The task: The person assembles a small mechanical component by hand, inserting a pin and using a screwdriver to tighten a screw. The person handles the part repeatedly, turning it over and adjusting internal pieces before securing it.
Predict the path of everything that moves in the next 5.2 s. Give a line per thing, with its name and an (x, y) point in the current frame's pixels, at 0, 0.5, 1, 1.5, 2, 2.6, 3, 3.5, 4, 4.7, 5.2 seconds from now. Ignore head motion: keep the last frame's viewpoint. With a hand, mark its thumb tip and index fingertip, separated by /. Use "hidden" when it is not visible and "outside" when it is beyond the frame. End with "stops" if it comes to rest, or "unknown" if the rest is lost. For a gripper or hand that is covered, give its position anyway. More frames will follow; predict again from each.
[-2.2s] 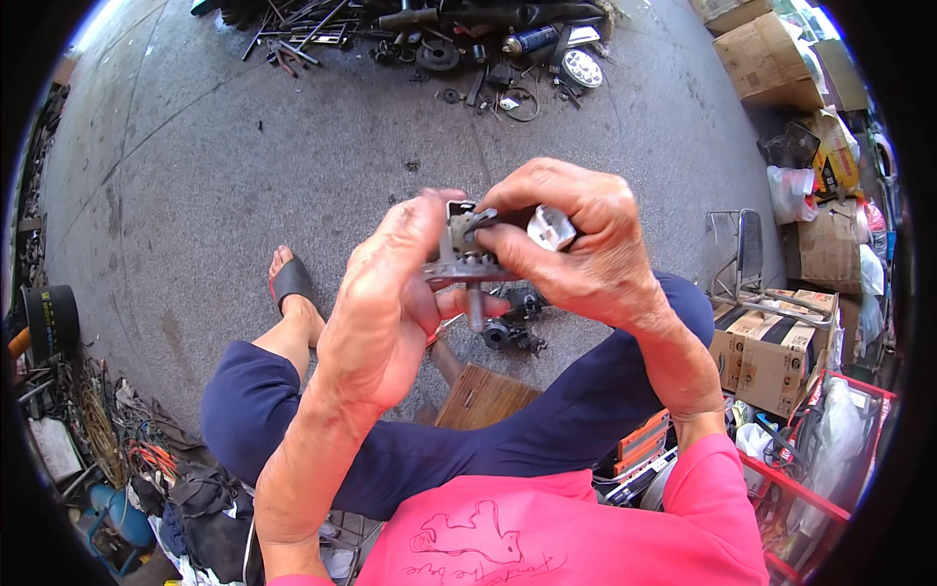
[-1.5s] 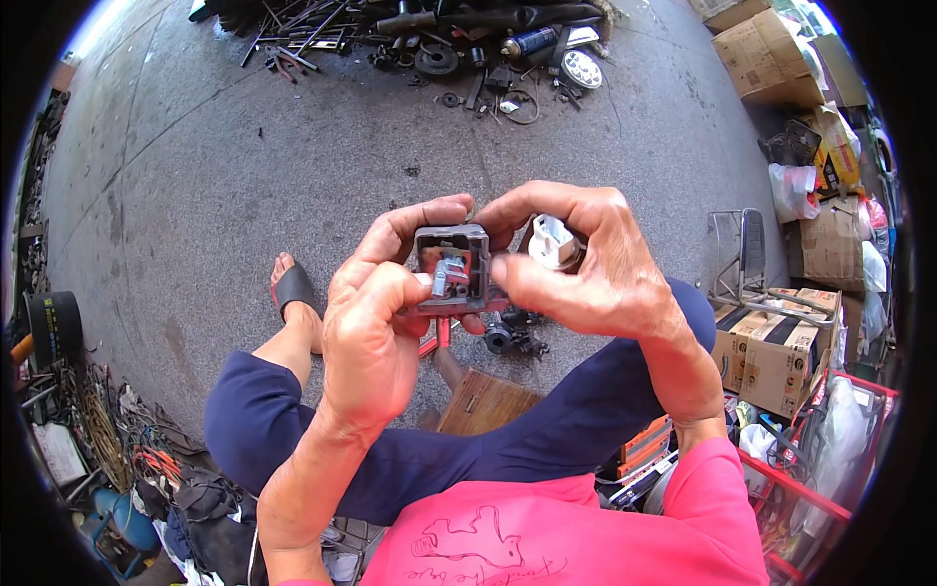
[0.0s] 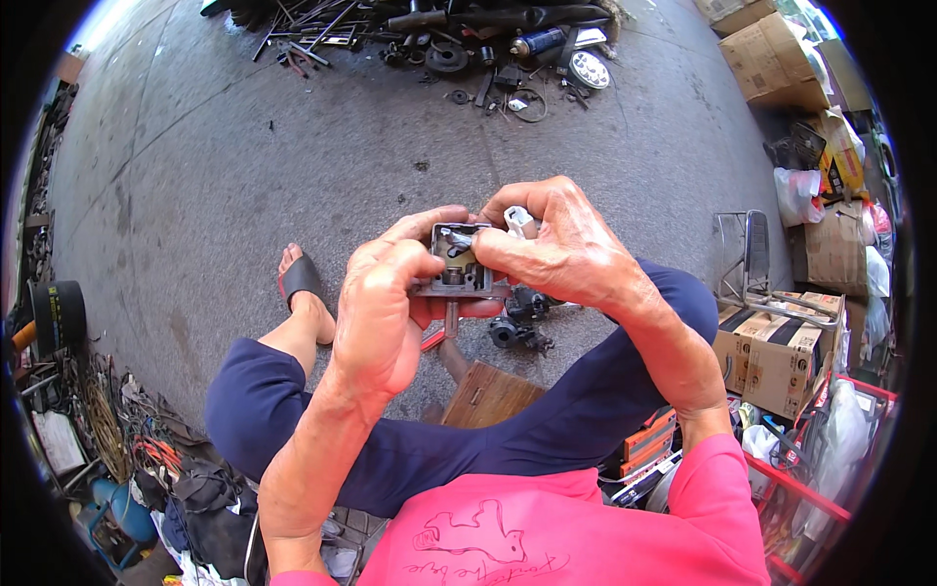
gray metal lock housing: (458, 270) (455, 271) (445, 251) (446, 250) (433, 243) (457, 226) (453, 224) (465, 216) (474, 225) (499, 238) (485, 245)
white plastic switch cover: (520, 223) (512, 233) (507, 224) (517, 213) (535, 241) (540, 274) (545, 281) hidden hidden hidden hidden
metal pin with lever plate: (458, 245) (454, 254) (442, 238) (446, 237) (451, 237) (459, 222) (462, 216) (465, 230) (476, 258) (493, 263) (491, 254)
left hand: (434, 256)/(466, 212) (460, 253)/(462, 223) (454, 246)/(448, 208) (476, 234)/(449, 204) (477, 242)/(453, 197) (456, 246)/(468, 195) (451, 244)/(457, 180) (449, 255)/(443, 181) (461, 276)/(454, 191) (481, 289)/(485, 223) (483, 288)/(489, 212)
right hand: (486, 244)/(490, 235) (480, 249)/(485, 238) (471, 239)/(475, 232) (462, 223)/(470, 205) (480, 238)/(480, 221) (496, 253)/(486, 226) (499, 251)/(488, 222) (520, 307)/(495, 250) (531, 310)/(503, 287) (539, 315)/(522, 281) (540, 318)/(532, 266)

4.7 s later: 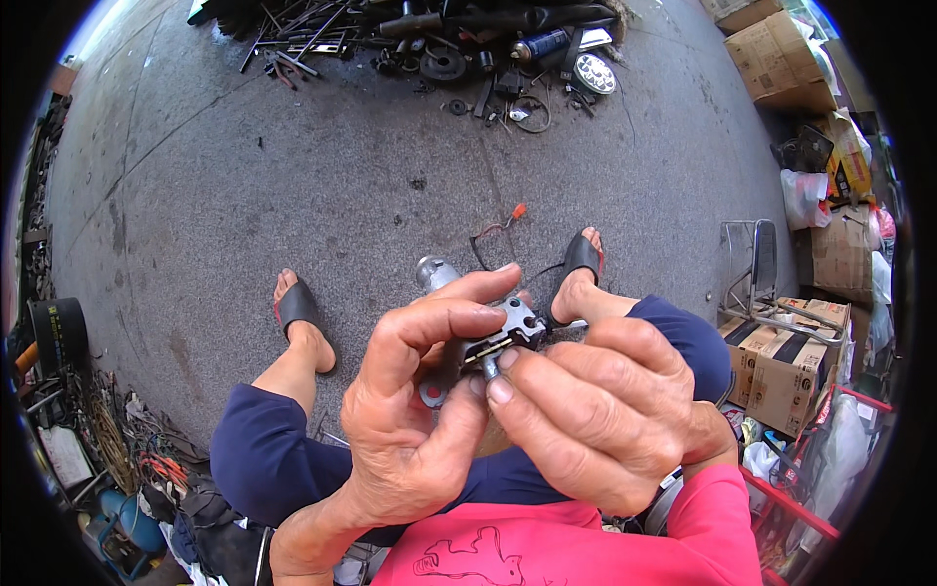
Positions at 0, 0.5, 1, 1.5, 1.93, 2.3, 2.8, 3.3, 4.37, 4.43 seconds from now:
gray metal lock housing: (495, 325) (480, 328) (485, 324) (494, 323) (487, 339) (478, 347) (466, 351) (468, 342) (485, 362) (486, 364)
white plastic switch cover: hidden hidden hidden hidden (620, 397) (631, 315) (631, 311) (636, 304) (606, 335) (607, 338)
metal pin with lever plate: (488, 353) (486, 342) (482, 360) (491, 354) (513, 326) (534, 328) (537, 332) (578, 291) (508, 317) (509, 318)
left hand: (475, 375)/(479, 315) (478, 370)/(484, 293) (453, 359)/(457, 285) (471, 368)/(475, 281) (487, 381)/(486, 274) (487, 358)/(471, 283) (486, 365)/(477, 297) (447, 346)/(445, 278) (486, 334)/(503, 307) (481, 333)/(502, 306)
right hand: (537, 401)/(518, 388) (538, 406)/(530, 365) (523, 410)/(524, 394) (536, 403)/(532, 372) (555, 352)/(561, 333) (577, 310)/(575, 297) (576, 307)/(573, 295) (613, 263)/(589, 263) (530, 348)/(526, 291) (524, 360)/(526, 291)

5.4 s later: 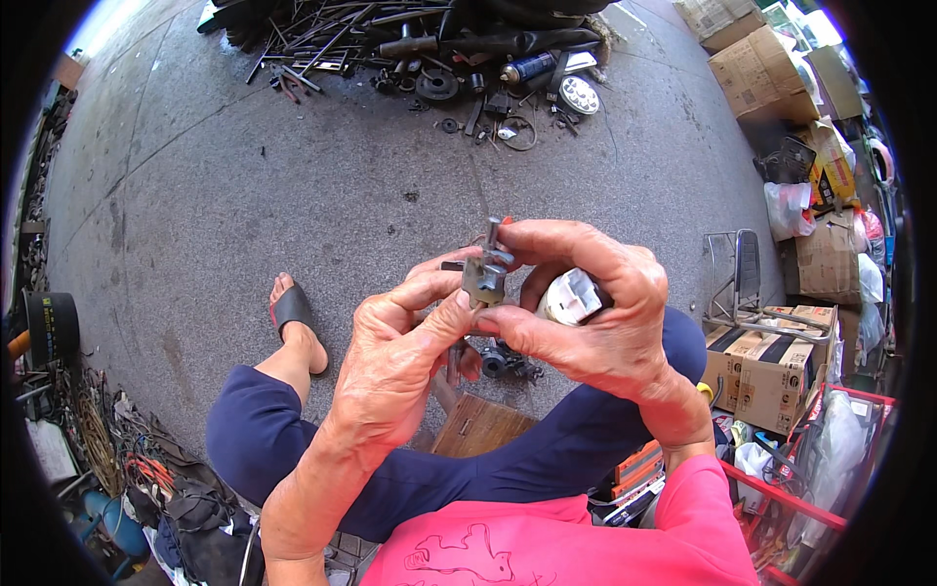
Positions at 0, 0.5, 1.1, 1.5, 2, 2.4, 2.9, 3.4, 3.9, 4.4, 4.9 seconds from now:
gray metal lock housing: (457, 278) (443, 266) (438, 272) (453, 298) (471, 300) (469, 304) (476, 317) (472, 309) (473, 310) (481, 313) (483, 314)
white plastic switch cover: (572, 297) (574, 291) (575, 290) (596, 274) (594, 293) (594, 282) (576, 291) (566, 287) (558, 296) (563, 288) (554, 305)
metal pin with lever plate: (488, 268) (487, 269) (500, 280) (518, 245) (510, 262) (517, 254) (504, 270) (497, 266) (492, 277) (488, 287) (490, 293)
left hand: (468, 298)/(477, 270) (472, 293)/(476, 284) (479, 303)/(475, 288) (448, 311)/(445, 247) (453, 303)/(445, 247) (419, 296)/(434, 244) (423, 299)/(454, 248) (432, 294)/(452, 242) (436, 302)/(458, 243) (443, 312)/(457, 246) (481, 326)/(468, 249)
right hand: (499, 315)/(508, 233) (499, 305)/(510, 230) (517, 303)/(511, 265) (536, 268)/(528, 235) (527, 291)/(526, 246) (531, 278)/(527, 244) (518, 298)/(515, 258) (508, 291)/(510, 254) (506, 302)/(504, 264) (510, 285)/(507, 269) (513, 299)/(513, 284)

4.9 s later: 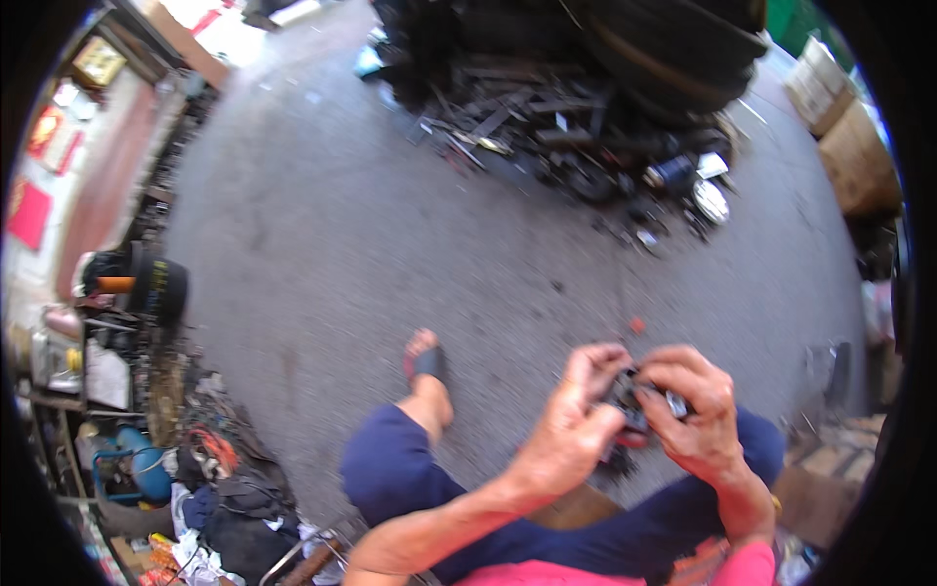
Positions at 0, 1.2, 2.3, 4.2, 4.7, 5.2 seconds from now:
left hand: (619, 412)/(618, 349) (613, 412)/(611, 345) (622, 409)/(603, 353) (618, 442)/(605, 359) (623, 440)/(596, 359) (630, 429)/(593, 358)

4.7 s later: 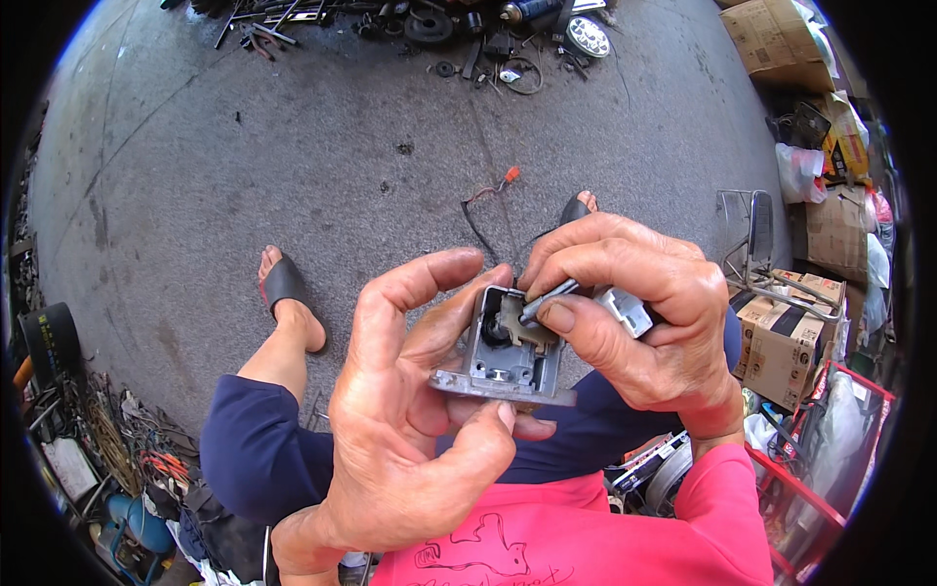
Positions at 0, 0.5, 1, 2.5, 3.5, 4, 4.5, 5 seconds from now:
gray metal lock housing: (509, 352) (507, 344) (507, 351) (476, 328) (448, 321) (481, 317) (506, 322) (545, 328)
white plastic switch cover: (624, 312) (617, 328) (617, 345) (570, 352) (583, 325) (591, 308) (628, 186) (561, 208)
metal pin with lever plate: (527, 316) (521, 314) (514, 327) (490, 311) (489, 285) (488, 272) (505, 277) (530, 261)
left hand: (514, 403)/(443, 260) (521, 387)/(438, 257) (517, 398)/(449, 262) (503, 333)/(494, 253) (466, 287)/(452, 253) (480, 286)/(484, 258) (493, 292)/(496, 269) (534, 276)/(545, 267)
right hand: (549, 311)/(548, 289) (553, 311)/(551, 291) (552, 330)/(534, 303) (537, 320)/(527, 294) (509, 305)/(464, 228) (544, 295)/(510, 169) (668, 159)/(598, 127) (614, 201)/(529, 119)

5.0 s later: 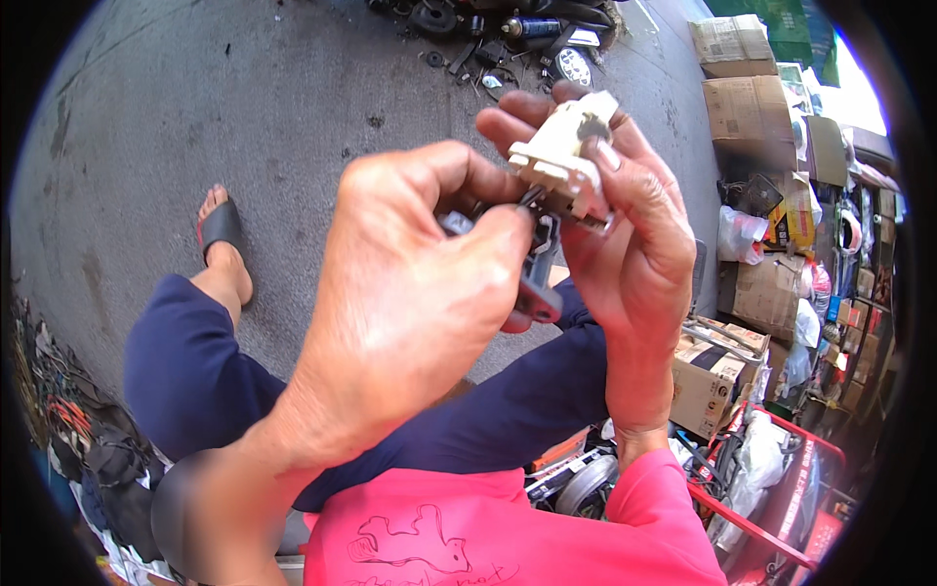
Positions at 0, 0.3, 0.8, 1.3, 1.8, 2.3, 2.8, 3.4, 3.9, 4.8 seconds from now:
gray metal lock housing: (533, 264) (524, 261) (488, 253) (500, 238) (510, 240) (508, 255) (522, 272) (481, 224) (486, 249) (476, 226)
white plastic switch cover: (567, 158) (549, 142) (522, 157) (537, 144) (547, 142) (547, 156) (565, 177) (547, 201) (487, 185) (532, 210)
left hand: (536, 208)/(539, 210) (542, 193)/(545, 199) (501, 189)/(511, 193) (494, 166)/(510, 179) (496, 152)/(518, 179) (526, 186)/(505, 181) (512, 200)/(523, 174) (540, 269)/(482, 114) (466, 240)/(451, 106) (499, 265)/(509, 153)
right hand: (622, 152)/(552, 87) (588, 112)/(519, 89) (536, 105)/(491, 101) (553, 97)/(512, 85) (549, 102)/(520, 94) (543, 163)/(574, 53) (533, 213)/(592, 79) (517, 247)/(578, 125) (508, 272)/(556, 113) (529, 245)/(582, 181)

